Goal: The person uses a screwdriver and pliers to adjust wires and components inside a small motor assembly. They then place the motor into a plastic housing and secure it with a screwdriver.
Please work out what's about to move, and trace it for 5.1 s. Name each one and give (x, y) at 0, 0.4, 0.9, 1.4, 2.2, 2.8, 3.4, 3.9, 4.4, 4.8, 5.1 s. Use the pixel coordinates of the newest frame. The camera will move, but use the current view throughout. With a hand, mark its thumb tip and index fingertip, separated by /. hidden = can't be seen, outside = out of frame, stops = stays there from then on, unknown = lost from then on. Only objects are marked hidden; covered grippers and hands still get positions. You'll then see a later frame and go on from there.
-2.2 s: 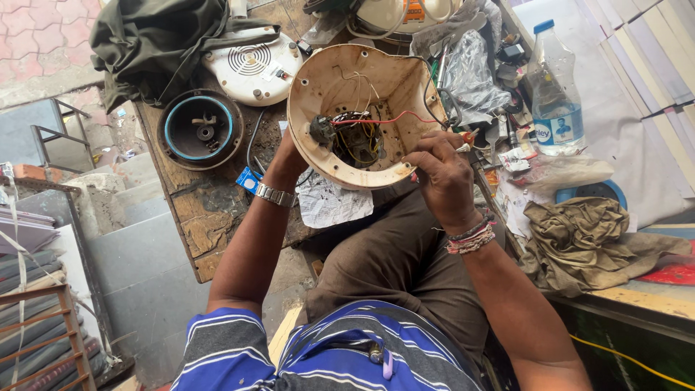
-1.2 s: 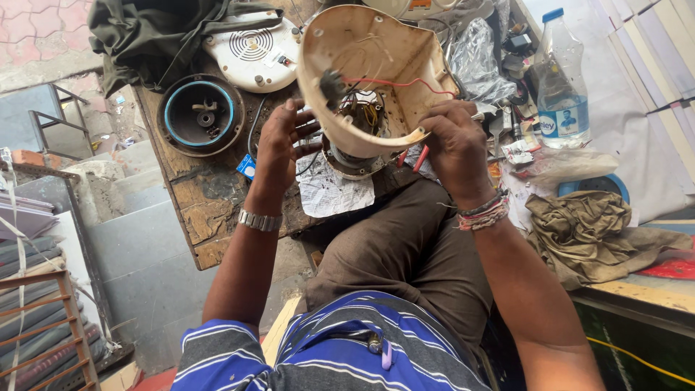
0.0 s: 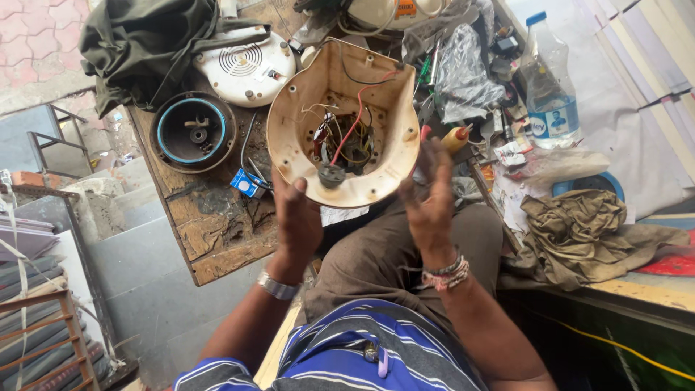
cream plastic mixer housing: (343, 122) (349, 121) (353, 127) (340, 133) (350, 136) (343, 135) (351, 135) (345, 135) stops
left hand: (300, 184)/(291, 144) (326, 194)/(301, 156) (278, 136)/(304, 121) (266, 130)/(291, 118) (270, 133)/(299, 119) (272, 133)/(299, 121) (277, 134)/(306, 121) (274, 134)/(302, 119) (273, 134)/(298, 122) stops
right hand: (402, 179)/(432, 137) (381, 186)/(413, 136) (411, 177)/(423, 148) (418, 160)/(420, 143) (423, 149)/(418, 127) (418, 146)/(409, 130) (435, 137)/(415, 128) (427, 141)/(415, 125) (419, 144)/(409, 127) (420, 137)/(405, 126) (419, 132)/(402, 122)

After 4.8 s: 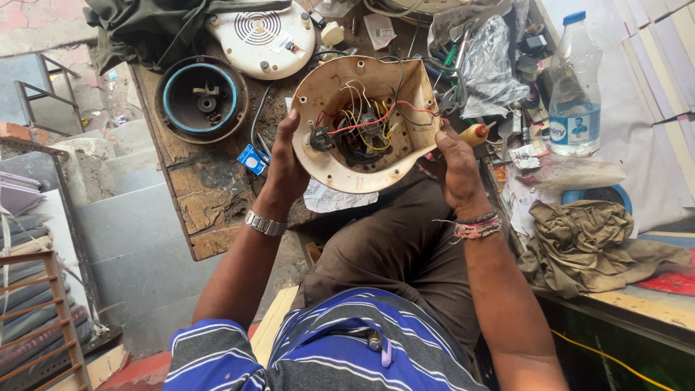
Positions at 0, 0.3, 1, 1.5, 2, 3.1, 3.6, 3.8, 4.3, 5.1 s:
cream plastic mixer housing: (364, 123) (366, 124) (373, 123) (367, 123) (365, 123) (379, 148) (368, 131) (364, 126) (366, 121) (362, 125)
electric motor with wires: (364, 129) (364, 129) (364, 129) (364, 129) (364, 129) (376, 148) (369, 138) stops
left hand: (292, 115)/(318, 105) (294, 119)/(316, 106) (299, 123)/(322, 110) (297, 120)/(321, 111) (299, 128)/(324, 120) (315, 166)/(337, 139) (305, 144)/(327, 129) (297, 133)/(322, 122) (307, 125)/(297, 87) (306, 99)/(317, 60)
right hand: (442, 133)/(426, 119) (442, 128)/(424, 115) (446, 126)/(426, 119) (441, 121)/(424, 125) (441, 124)/(418, 117) (459, 157)/(427, 136) (446, 137)/(419, 125) (440, 126)/(415, 119) (435, 121)/(446, 118) (371, 132)/(370, 123)

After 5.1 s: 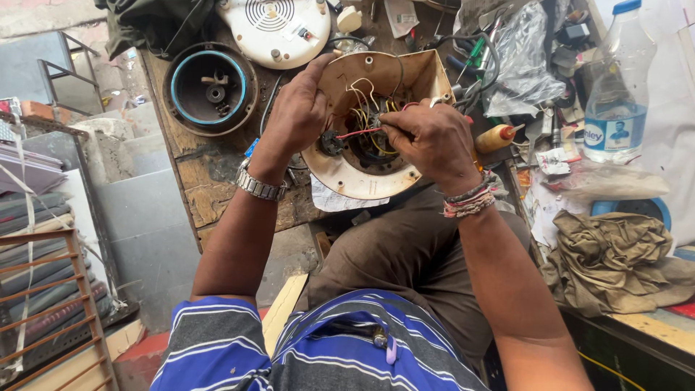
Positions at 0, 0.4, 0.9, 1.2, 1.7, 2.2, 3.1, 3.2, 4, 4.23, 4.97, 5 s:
red-handled pliers: (455, 158) (455, 158) (455, 158) (455, 158) (455, 158) (455, 144) (465, 90) stops
small yellow oil bottle with red cap: (494, 139) (494, 139) (494, 139) (494, 139) (494, 139) (494, 139) (494, 139) (494, 139) (505, 119) (508, 127) stops
left hand: (318, 92)/(331, 51) (321, 93)/(325, 52) (316, 84)/(321, 47) (283, 108)/(277, 96) (428, 287)/(448, 264) (367, 241)/(374, 227) (348, 230)/(359, 207) (346, 230)/(357, 210) (363, 216)/(366, 200) (358, 210)/(361, 194) stops
right hand: (385, 129)/(384, 120) (384, 127)/(384, 118) (416, 116)/(419, 108) (443, 208)/(450, 195) (407, 230)/(397, 215) (418, 186)/(430, 160) (479, 182)/(493, 174) (501, 173)/(529, 169) (483, 137)/(516, 122) (494, 154)/(520, 133) (483, 159)/(485, 153) (482, 160)/(485, 152)

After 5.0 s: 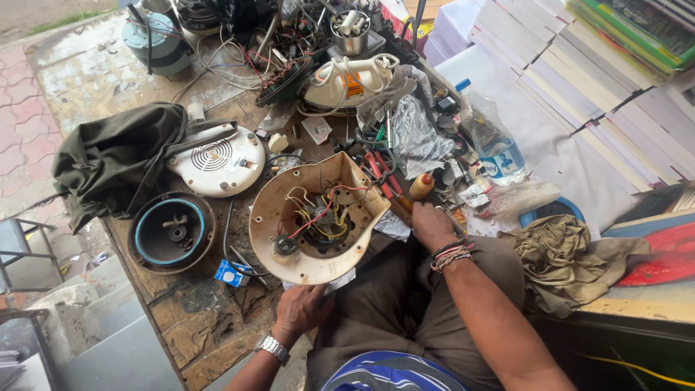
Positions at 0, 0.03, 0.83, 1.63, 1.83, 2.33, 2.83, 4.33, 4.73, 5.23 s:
orange-handled screwdriver: (403, 202) (403, 202) (427, 175) (478, 174) (447, 166) (355, 160) (350, 161) (333, 160) stops
left hand: (332, 300)/(327, 288) (332, 299)/(327, 287) (334, 302)/(335, 283) (327, 290)/(303, 268) (309, 258)/(251, 206) (306, 254)/(255, 205) (307, 256)/(258, 205) (306, 254)/(262, 204) stops
right hand: (420, 216)/(420, 210) (420, 217)/(419, 209) (433, 178)/(440, 161) (466, 181)/(520, 154) (435, 173)/(495, 137) (358, 169)/(354, 126) (354, 173)/(346, 129) (324, 168)/(317, 134) (327, 165)/(314, 136) (322, 170)/(318, 130)

